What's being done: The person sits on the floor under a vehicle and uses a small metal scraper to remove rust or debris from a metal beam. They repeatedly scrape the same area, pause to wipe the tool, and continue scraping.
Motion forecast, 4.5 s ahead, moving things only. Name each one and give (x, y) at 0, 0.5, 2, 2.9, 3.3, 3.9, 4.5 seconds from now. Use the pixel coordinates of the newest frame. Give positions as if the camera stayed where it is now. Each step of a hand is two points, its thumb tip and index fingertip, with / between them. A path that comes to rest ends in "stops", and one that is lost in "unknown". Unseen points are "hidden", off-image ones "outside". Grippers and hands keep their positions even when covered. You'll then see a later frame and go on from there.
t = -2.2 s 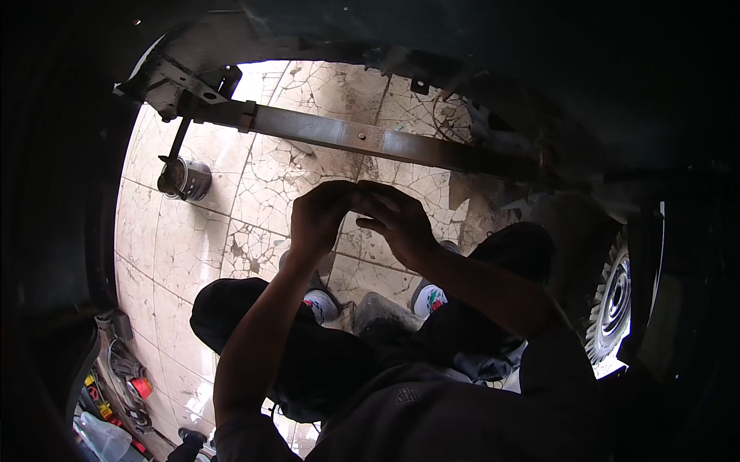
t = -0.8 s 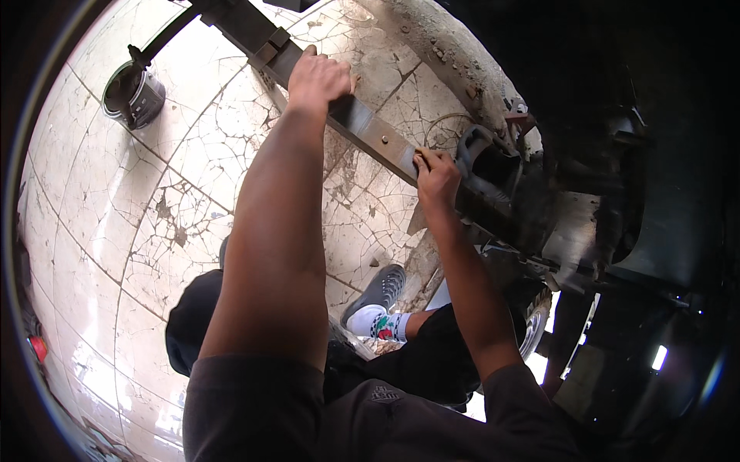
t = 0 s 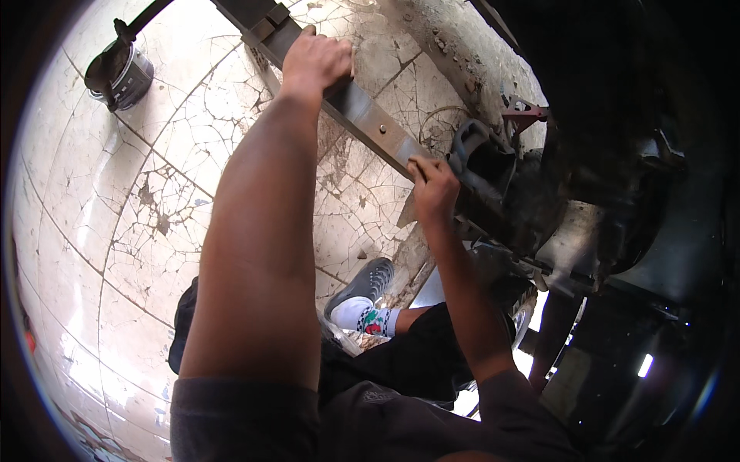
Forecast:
left hand: (340, 53)/(333, 60) (344, 54)/(337, 60) (343, 55)/(333, 58) (343, 56)/(348, 36) stops

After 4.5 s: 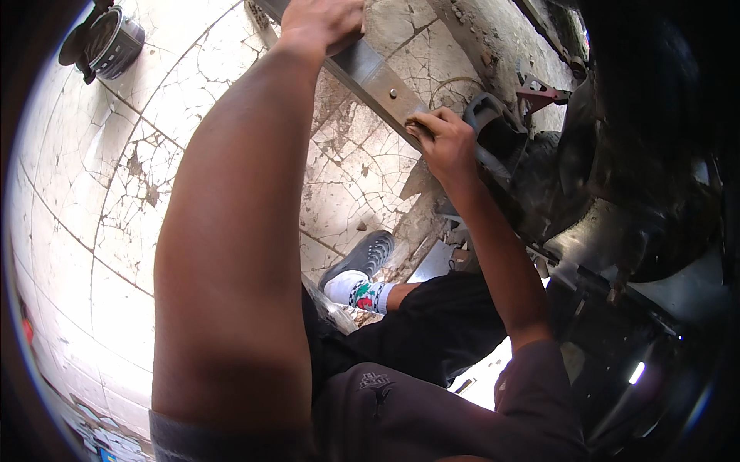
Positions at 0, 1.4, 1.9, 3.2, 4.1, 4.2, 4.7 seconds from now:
small flat brown scraper or sanding piece: (420, 129) (458, 154) (464, 161) (445, 153) (454, 147) (450, 148) (450, 140)
left hand: (350, 19)/outside (359, 10)/(347, 16) (387, 18)/(368, 9) (374, 44)/(351, 41) (387, 47)/(352, 42) stops
right hand: (413, 130)/(416, 117) (448, 149)/(452, 142) (454, 159)/(458, 152) (436, 150)/(443, 141) (440, 140)/(447, 134) (438, 141)/(444, 136) (439, 137)/(443, 130)

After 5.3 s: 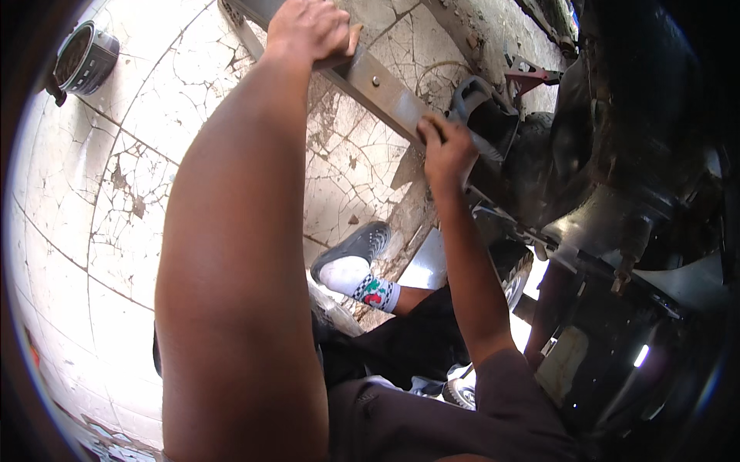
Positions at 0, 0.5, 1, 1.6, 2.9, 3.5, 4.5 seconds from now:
small flat brown scraper or sanding piece: (434, 127) (414, 143) (425, 127) (434, 139) (396, 110) (419, 124) (435, 104)
right hand: (422, 121)/(428, 113) (401, 142)/(408, 129) (413, 124)/(420, 115) (417, 134)/(425, 123) (387, 117)/(390, 103) (406, 124)/(412, 113) (425, 101)/(430, 95)

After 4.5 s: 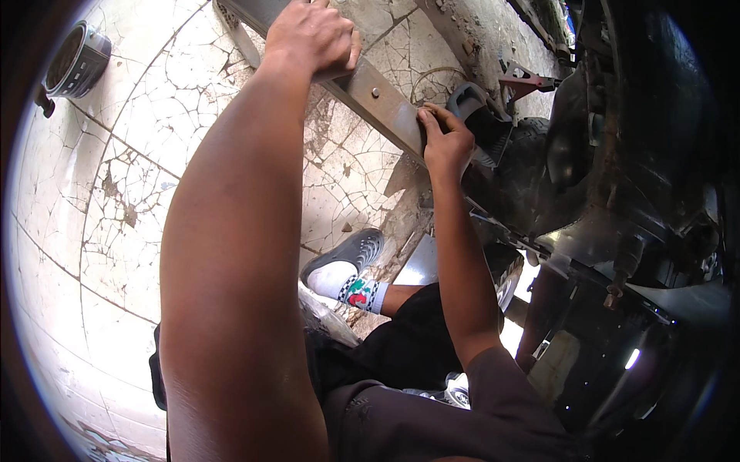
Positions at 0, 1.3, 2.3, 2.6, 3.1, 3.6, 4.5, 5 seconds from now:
small flat brown scraper or sanding piece: (432, 115) (431, 121) (432, 138) (438, 136) (405, 180) (475, 267) (432, 153) (432, 148)
left hand: (346, 37)/(326, 36) (343, 39)/(316, 43) (346, 39)/(314, 43) (349, 39)/(318, 44) (348, 38)/(316, 46) (352, 36)/(314, 31) (352, 23)/(323, 35) (353, 21)/(320, 35)
right hand: (422, 112)/(428, 106) (422, 120)/(431, 116) (422, 129)/(431, 127) (429, 128)/(437, 125) (396, 178)/(405, 170) (468, 274)/(477, 256) (422, 152)/(426, 141) (421, 148)/(426, 137)

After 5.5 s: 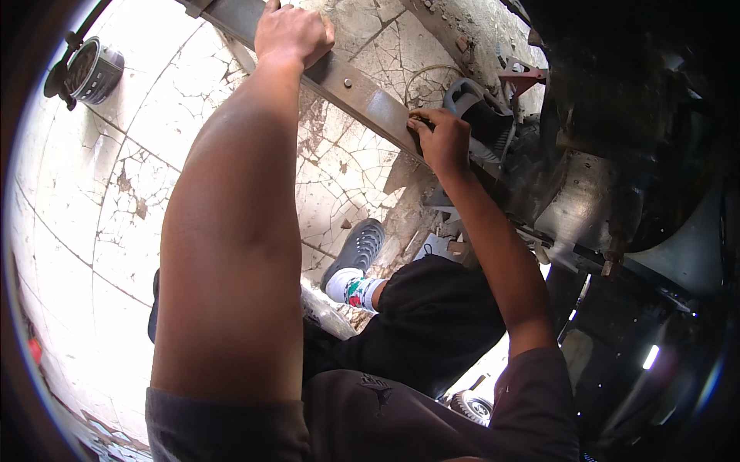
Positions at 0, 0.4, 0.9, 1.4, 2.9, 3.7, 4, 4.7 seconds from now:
small flat brown scraper or sanding piece: (422, 121) (412, 133) (421, 120) (417, 137) (425, 133) (406, 135) (411, 135) (385, 117)
right hand: (413, 121)/(416, 112) (403, 135)/(407, 126) (412, 120)/(415, 112) (405, 138)/(409, 129) (414, 132)/(417, 121) (394, 135)/(396, 122) (396, 138)/(399, 126) (374, 122)/(374, 110)

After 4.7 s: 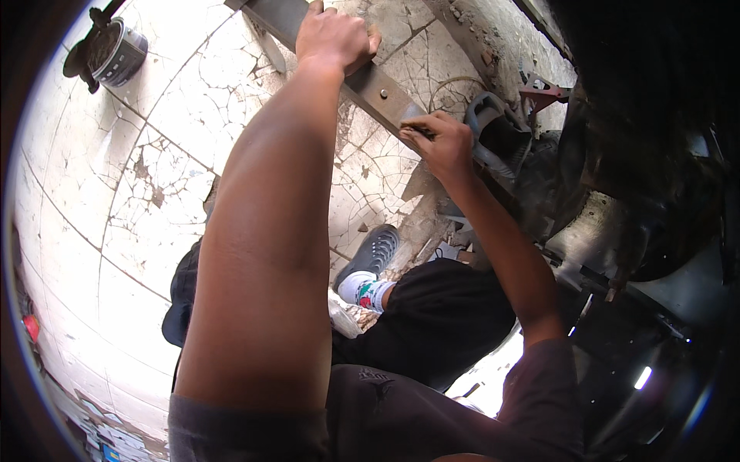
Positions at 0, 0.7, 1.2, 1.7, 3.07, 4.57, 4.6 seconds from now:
small flat brown scraper or sanding piece: (417, 129) (415, 120) (410, 119) (459, 222) (423, 156) (425, 184) (426, 182)
left hand: (378, 30)/(342, 44) (375, 30)/(344, 44) (377, 30)/(346, 45) (370, 35)/(349, 33) (430, 149)/(412, 114) (413, 209)/(411, 185) (411, 203)/(410, 181)
right hand: (406, 132)/(408, 121) (403, 122)/(406, 112) (399, 119)/(402, 108) (440, 231)/(445, 203) (443, 145)/(434, 126) (426, 195)/(431, 153) (428, 194)/(432, 153)

